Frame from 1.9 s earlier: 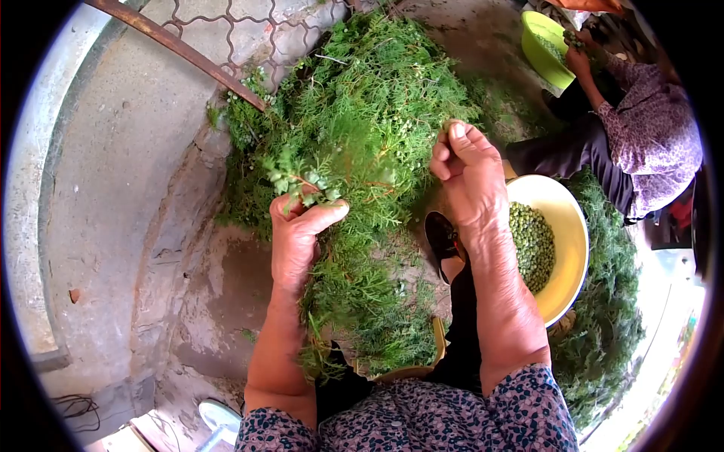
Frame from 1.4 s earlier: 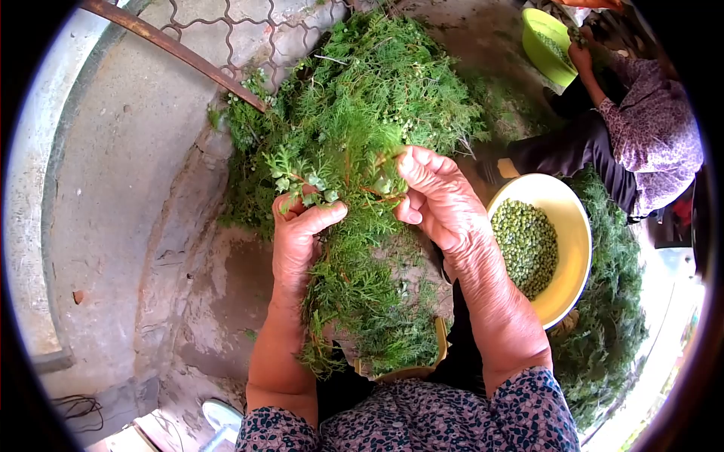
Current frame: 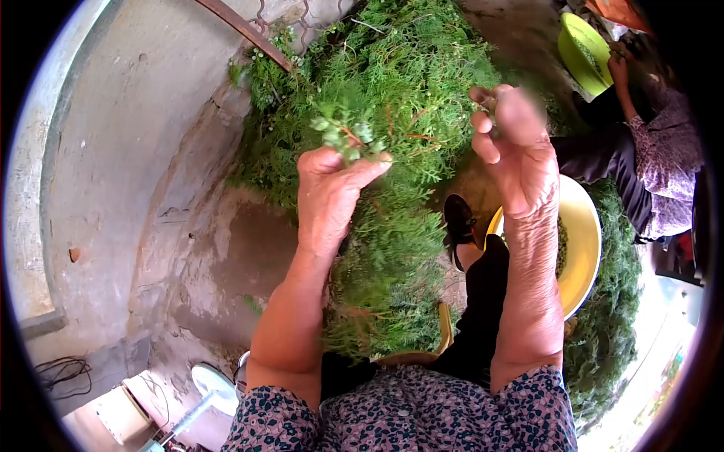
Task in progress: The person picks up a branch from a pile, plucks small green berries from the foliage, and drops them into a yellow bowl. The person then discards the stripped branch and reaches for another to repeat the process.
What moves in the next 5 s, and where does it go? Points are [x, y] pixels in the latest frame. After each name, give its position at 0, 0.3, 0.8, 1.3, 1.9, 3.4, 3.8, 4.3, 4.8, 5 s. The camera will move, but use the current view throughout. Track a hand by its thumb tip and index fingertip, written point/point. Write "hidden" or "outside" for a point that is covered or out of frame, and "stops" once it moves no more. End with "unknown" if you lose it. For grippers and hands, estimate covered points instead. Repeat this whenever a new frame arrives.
large leafy cypress branch: [379, 198] [387, 203] [383, 205] [384, 204] [380, 207] [388, 201] [373, 200] [301, 151] [288, 154] [291, 149]
left hand: [386, 158]/[379, 153] [397, 161]/[394, 154] [396, 165]/[390, 164] [399, 163]/[389, 164] [396, 160]/[384, 172] [391, 164]/[382, 169] [376, 154]/[368, 163] [380, 156]/[369, 161] [375, 165]/[370, 146] [375, 163]/[371, 151]
right hand: [512, 86]/[500, 90] [416, 151]/[412, 135] [396, 162]/[401, 145] [397, 159]/[402, 137] [426, 136]/[417, 129] [468, 133]/[459, 125] [561, 215]/[559, 203] [548, 176]/[538, 164] [392, 161]/[389, 128] [396, 164]/[394, 131]

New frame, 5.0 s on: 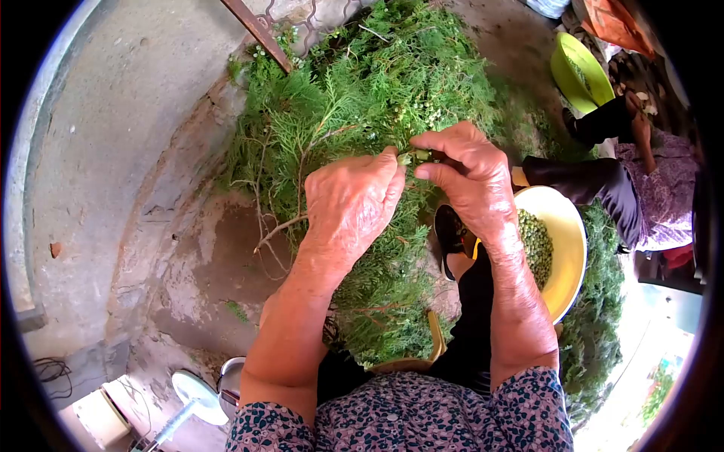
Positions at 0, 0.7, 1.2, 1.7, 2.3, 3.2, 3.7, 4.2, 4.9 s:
large leafy cypress branch: [311, 149] [325, 147] [330, 142] [337, 143] [336, 140] [329, 145] [363, 209] [370, 220] [406, 218]
left hand: [397, 169]/[392, 157] [410, 177]/[403, 169] [393, 177]/[403, 155] [397, 181]/[413, 157] [402, 176]/[409, 153] [407, 171]/[402, 155] [349, 129]/[332, 172] [354, 148]/[364, 154] [404, 159]/[399, 191]
right hand: [419, 172]/[420, 139] [423, 173]/[421, 157] [502, 130]/[490, 124] [450, 148]/[444, 156] [459, 142]/[451, 146] [497, 129]/[478, 134] [562, 243]/[561, 235] [567, 238]/[555, 229] [450, 236]/[447, 222]

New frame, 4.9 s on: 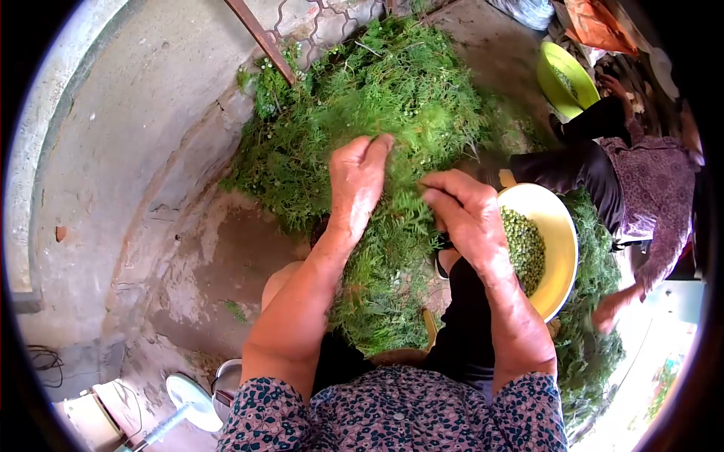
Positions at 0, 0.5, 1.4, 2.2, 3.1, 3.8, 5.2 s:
large leafy cypress branch: [390, 186] [289, 230] [491, 217] [458, 256] [483, 230] [604, 318] hidden
left hand: [387, 137]/[384, 164] [269, 163]/[295, 157] [333, 251]/[349, 215] [338, 244]/[325, 226] [404, 323]/[408, 295] [380, 269]/[384, 263] [448, 239]/[443, 238]
right hand: [427, 196]/[424, 185] [555, 269]/[562, 256] [447, 295]/[440, 270] [458, 338]/[441, 316] [495, 292]/[482, 286] [601, 353]/[601, 349] [366, 190]/[369, 187]

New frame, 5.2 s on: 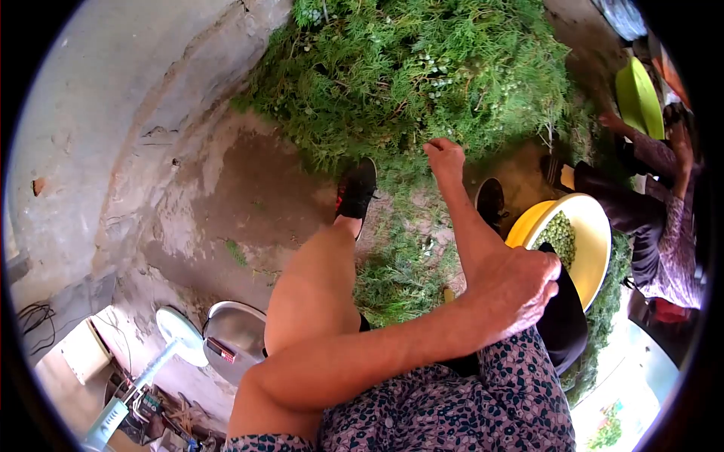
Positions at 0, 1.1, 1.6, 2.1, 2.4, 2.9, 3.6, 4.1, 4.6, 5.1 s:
small cypress sprig with berries: [439, 96] [439, 96] [439, 96] [416, 81] [397, 68] outside hidden hidden hidden hidden
left hand: [545, 283]/[541, 280] [488, 163]/[497, 159] [346, 79]/[364, 75] [267, 96]/[282, 86] [263, 93]/[277, 84] [353, 50]/[347, 52] [526, 106]/[512, 90] [576, 161]/[563, 146] [579, 172]/[564, 154] [573, 163]/[566, 156]
right hand: [426, 145]/[429, 141] [395, 118]/[398, 108] [412, 112]/[412, 110] [398, 112]/[397, 111] [399, 101]/[401, 105] [410, 153]/[415, 163] [577, 169]/[588, 149] [606, 148]/[612, 117] [594, 148]/[605, 132] [619, 163]/[611, 140]

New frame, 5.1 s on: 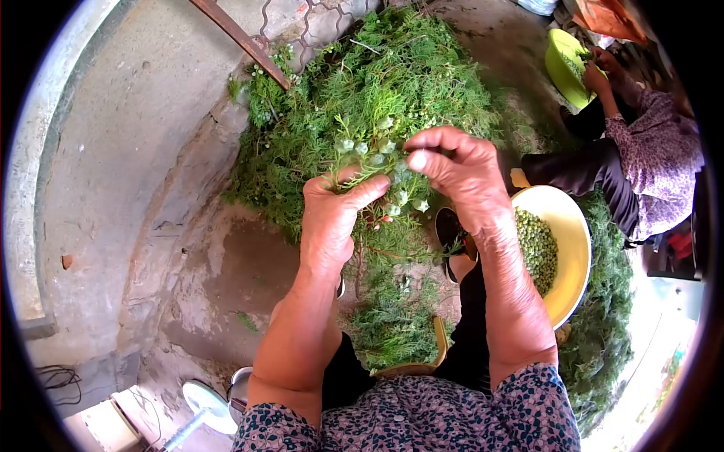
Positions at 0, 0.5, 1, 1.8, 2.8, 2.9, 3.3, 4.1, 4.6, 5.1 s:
small cypress sprig with berries: [381, 173] [383, 175] [386, 172] [381, 180] [372, 179] [369, 181] [376, 183] [381, 171] [414, 182] [424, 191]
left hand: [385, 178]/[382, 175] [385, 183]/[384, 177] [380, 177]/[382, 176] [354, 167]/[369, 175] [366, 175]/[376, 192] [364, 179]/[378, 197] [376, 183]/[389, 186] [388, 181]/[384, 180] [402, 183]/[397, 182] [415, 184]/[414, 187]
right hand: [410, 158]/[409, 145] [442, 133]/[429, 149] [410, 156]/[408, 156] [424, 155]/[419, 146] [424, 158]/[413, 153] [424, 156]/[416, 152] [416, 168]/[409, 161] [428, 158]/[417, 154] [419, 161]/[423, 158] [438, 146]/[438, 150]

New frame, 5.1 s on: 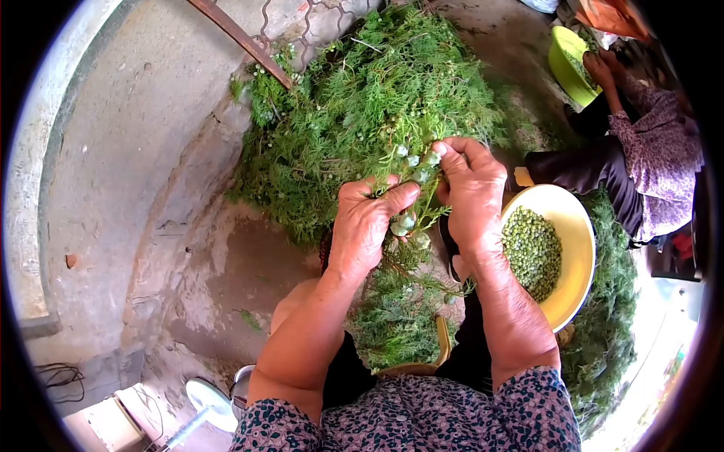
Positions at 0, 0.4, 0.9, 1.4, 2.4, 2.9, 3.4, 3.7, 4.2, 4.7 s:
small cypress sprig with berries: [412, 194] [399, 189] [401, 182] [397, 179] [383, 176] [394, 178] [383, 174] [388, 175] [403, 193] [396, 187]
left hand: [413, 184]/[412, 187] [401, 185]/[394, 191] [400, 184]/[402, 181] [390, 172]/[391, 170] [345, 146]/[362, 154] [387, 170]/[378, 160] [376, 172]/[363, 156] [385, 179]/[369, 155] [411, 195]/[405, 175] [414, 197]/[406, 175]
right hand: [437, 146]/[437, 150] [485, 117]/[478, 121] [407, 172]/[411, 157] [407, 173]/[411, 163] [553, 231]/[551, 227] [561, 243]/[557, 240] [555, 233]/[552, 226] [455, 171]/[449, 143] [428, 180]/[422, 163] [463, 145]/[458, 132]

